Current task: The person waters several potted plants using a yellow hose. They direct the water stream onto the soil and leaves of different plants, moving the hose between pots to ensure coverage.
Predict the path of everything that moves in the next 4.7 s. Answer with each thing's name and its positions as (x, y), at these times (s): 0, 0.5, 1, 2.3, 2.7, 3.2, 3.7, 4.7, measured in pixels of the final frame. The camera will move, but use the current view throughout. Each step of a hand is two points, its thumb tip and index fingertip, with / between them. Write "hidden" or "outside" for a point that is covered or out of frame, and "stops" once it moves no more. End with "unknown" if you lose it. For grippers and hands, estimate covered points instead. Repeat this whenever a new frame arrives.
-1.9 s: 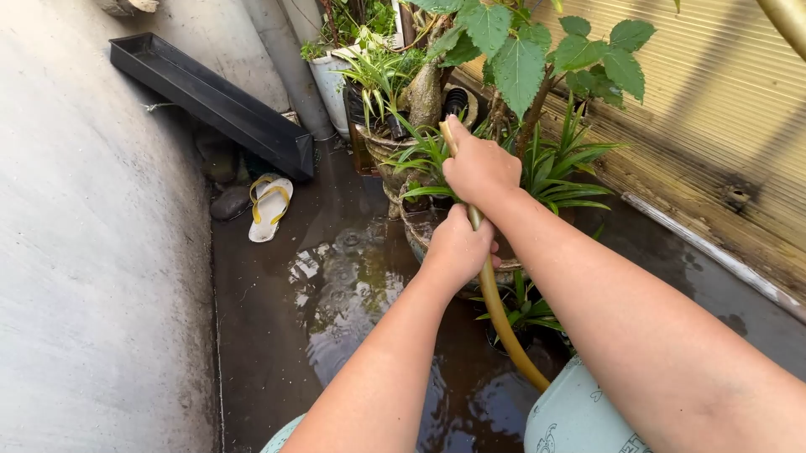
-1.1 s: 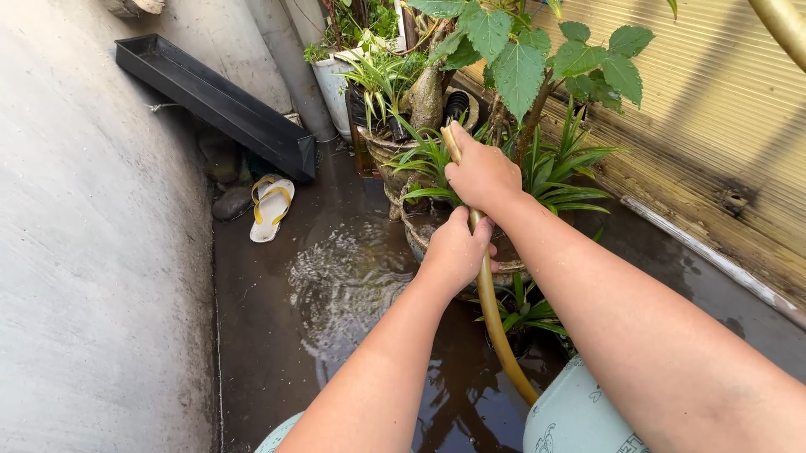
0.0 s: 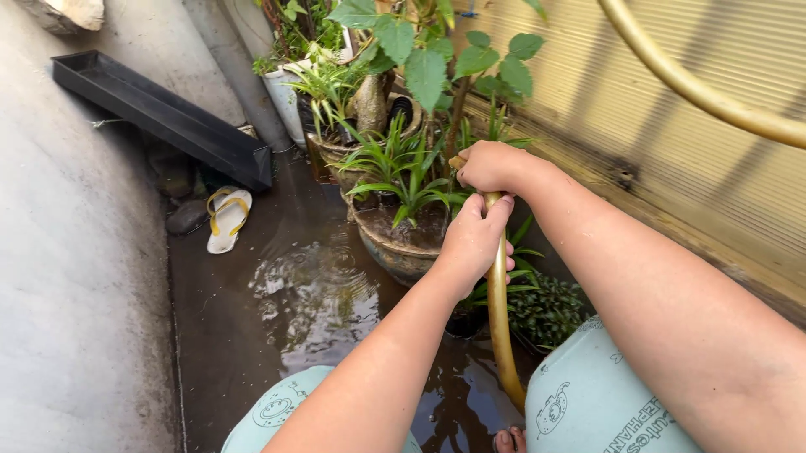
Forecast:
yellow garden hose: (496, 287) (503, 290) (457, 275) (469, 275) (518, 283) (547, 269) (548, 185) (532, 210)
left hand: (509, 198)/(506, 218) (526, 203)/(523, 225) (463, 196)/(460, 209) (470, 198)/(464, 212) (531, 201)/(521, 218) (563, 191)/(558, 212) (582, 207)/(568, 192) (548, 139)/(516, 105)
right hand: (466, 180)/(467, 180) (482, 184)/(481, 179) (421, 173)/(421, 149) (425, 176)/(426, 149) (478, 182)/(474, 154) (494, 141)/(483, 99) (476, 48)/outside (479, 44)/outside

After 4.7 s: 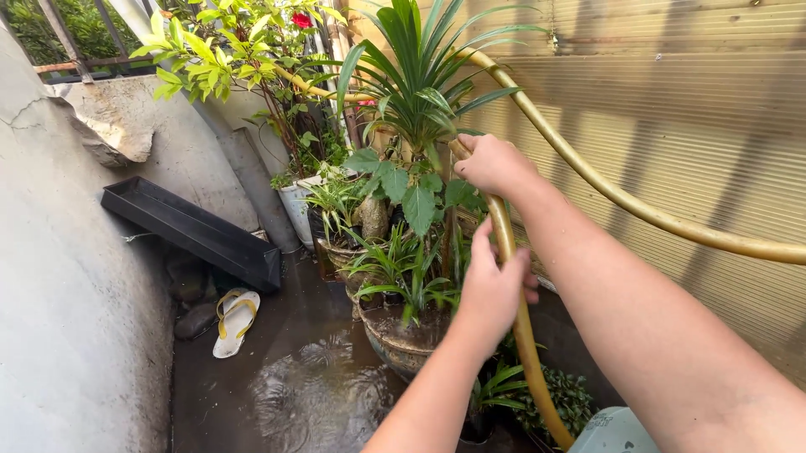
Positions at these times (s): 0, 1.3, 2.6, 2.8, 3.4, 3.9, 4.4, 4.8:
yellow garden hose: (519, 308) (500, 298) (499, 311) (492, 310) (499, 290) (502, 287) (491, 299) (496, 298)
left hand: (522, 250)/(493, 221) (493, 207)/(479, 186) (483, 212)/(481, 196) (491, 213)/(484, 201) (495, 210)/(507, 217) (495, 213)/(508, 234) (499, 216)/(488, 202) (498, 217)/(488, 206)
right hand: (459, 177)/(457, 140) (461, 172)/(461, 137) (447, 173)/(441, 133) (462, 175)/(462, 145) (449, 184)/(440, 150) (442, 192)/(414, 155) (463, 186)/(464, 155) (455, 191)/(453, 161)

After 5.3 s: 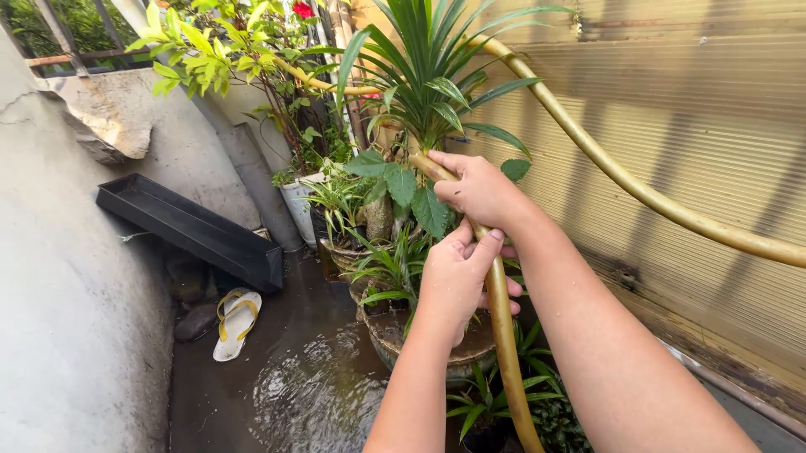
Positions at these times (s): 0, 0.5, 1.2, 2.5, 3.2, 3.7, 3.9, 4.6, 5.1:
yellow garden hose: (500, 306) (513, 327) (472, 387) (462, 407) (500, 416) (467, 396) (447, 386) (441, 394) (490, 410)
left hand: (500, 231)/(478, 218) (515, 250)/(510, 242) (470, 317)/(462, 317) (465, 329)/(467, 336) (504, 337)/(497, 341) (456, 318)/(451, 323) (436, 311)/(422, 308) (427, 313)/(419, 316) (480, 324)/(470, 328)
right hand: (441, 195)/(426, 157) (452, 215)/(432, 179) (428, 291)/(426, 277) (433, 297)/(451, 270) (461, 310)/(467, 308) (414, 298)/(416, 261) (398, 291)/(400, 250) (397, 293)/(401, 257) (440, 309)/(442, 285)

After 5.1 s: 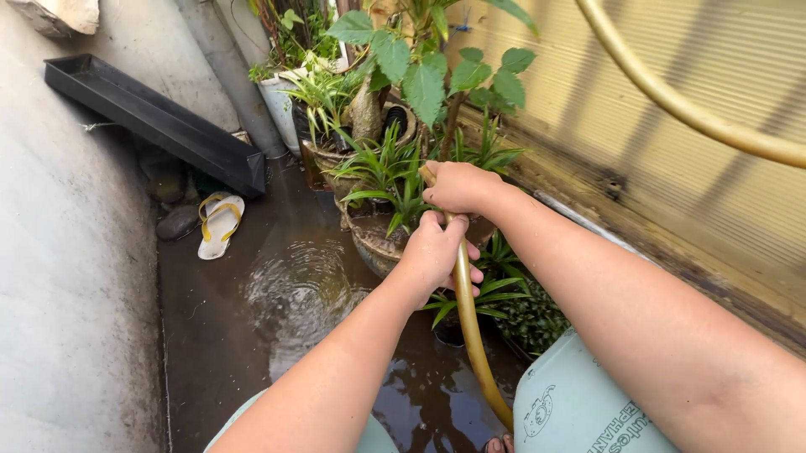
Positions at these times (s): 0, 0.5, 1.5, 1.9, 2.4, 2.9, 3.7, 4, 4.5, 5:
yellow garden hose: (465, 297) (494, 304) (428, 276) (422, 273) (411, 267) (412, 265) (431, 255) stops
left hand: (464, 216)/(453, 223) (500, 224)/(489, 229) (421, 207)/(416, 215) (405, 212)/(409, 219) (400, 205)/(399, 203) (398, 200)/(401, 202) (421, 214)/(422, 218) stops
right hand: (425, 203)/(428, 182) (455, 207)/(460, 175) (382, 189)/(386, 151) (377, 186)/(378, 148) (381, 170)/(390, 126) (370, 176)/(396, 157) (384, 162)/(389, 164) (385, 162)/(391, 166) (385, 161)/(398, 154) (384, 165)/(396, 157)

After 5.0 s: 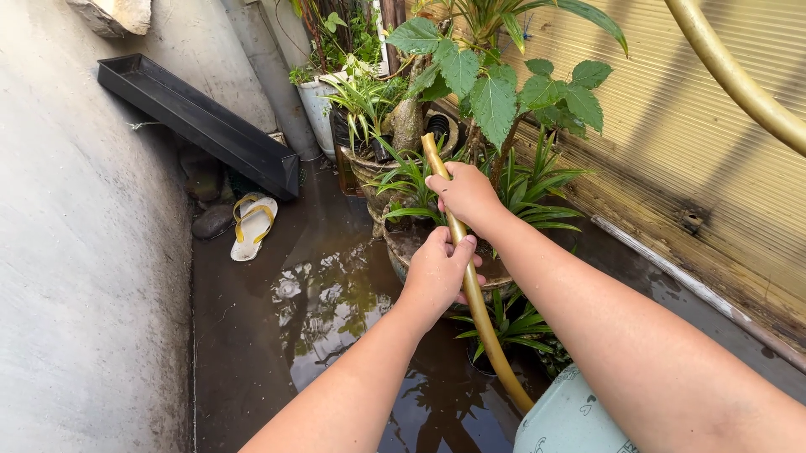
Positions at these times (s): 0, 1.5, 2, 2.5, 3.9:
yellow garden hose: (471, 284) (634, 304) (600, 268) (568, 235) (504, 233)
left hand: (472, 236)/(470, 247) (551, 234)/(546, 255) (588, 237)/(621, 258) (594, 270)/(585, 254) (535, 264)/(522, 266)
right hand: (429, 183)/(440, 173) (556, 200)/(541, 174) (518, 133)/(501, 82) (531, 98)/(531, 102) (460, 110)/(463, 114)

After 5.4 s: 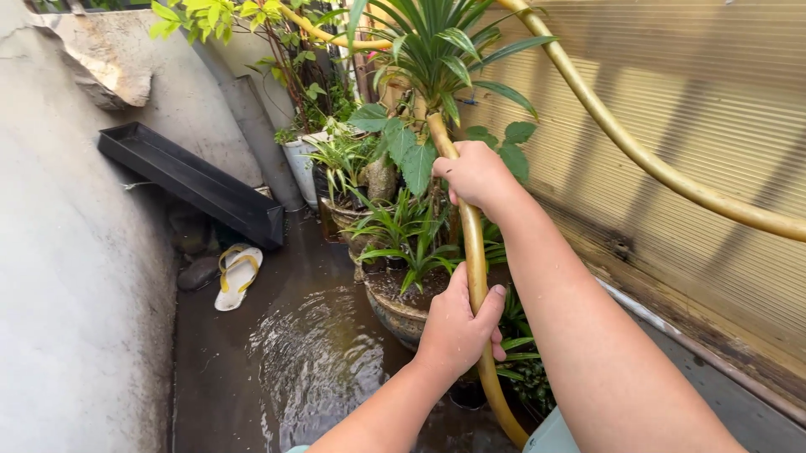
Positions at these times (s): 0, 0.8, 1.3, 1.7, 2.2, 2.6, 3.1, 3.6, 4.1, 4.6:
yellow garden hose: (476, 267) (461, 266) (508, 274) (510, 275) (476, 266) (448, 270) (464, 267) (501, 273) (497, 274) (454, 271)
left hand: (501, 288)/(497, 279) (485, 288)/(482, 284) (532, 289)/(512, 305) (537, 294)/(519, 307) (501, 287)/(492, 297) (474, 290)/(466, 302) (487, 289)/(484, 294) (522, 294)/(518, 300) (519, 296)/(514, 302) (479, 293)/(473, 301)
right hand: (439, 172)/(445, 176) (428, 168)/(435, 173) (483, 173)/(486, 179) (484, 181)/(486, 187) (432, 172)/(438, 175) (398, 173)/(393, 174) (428, 162)/(438, 176) (478, 180)/(482, 188) (471, 183)/(476, 191) (408, 165)/(418, 177)

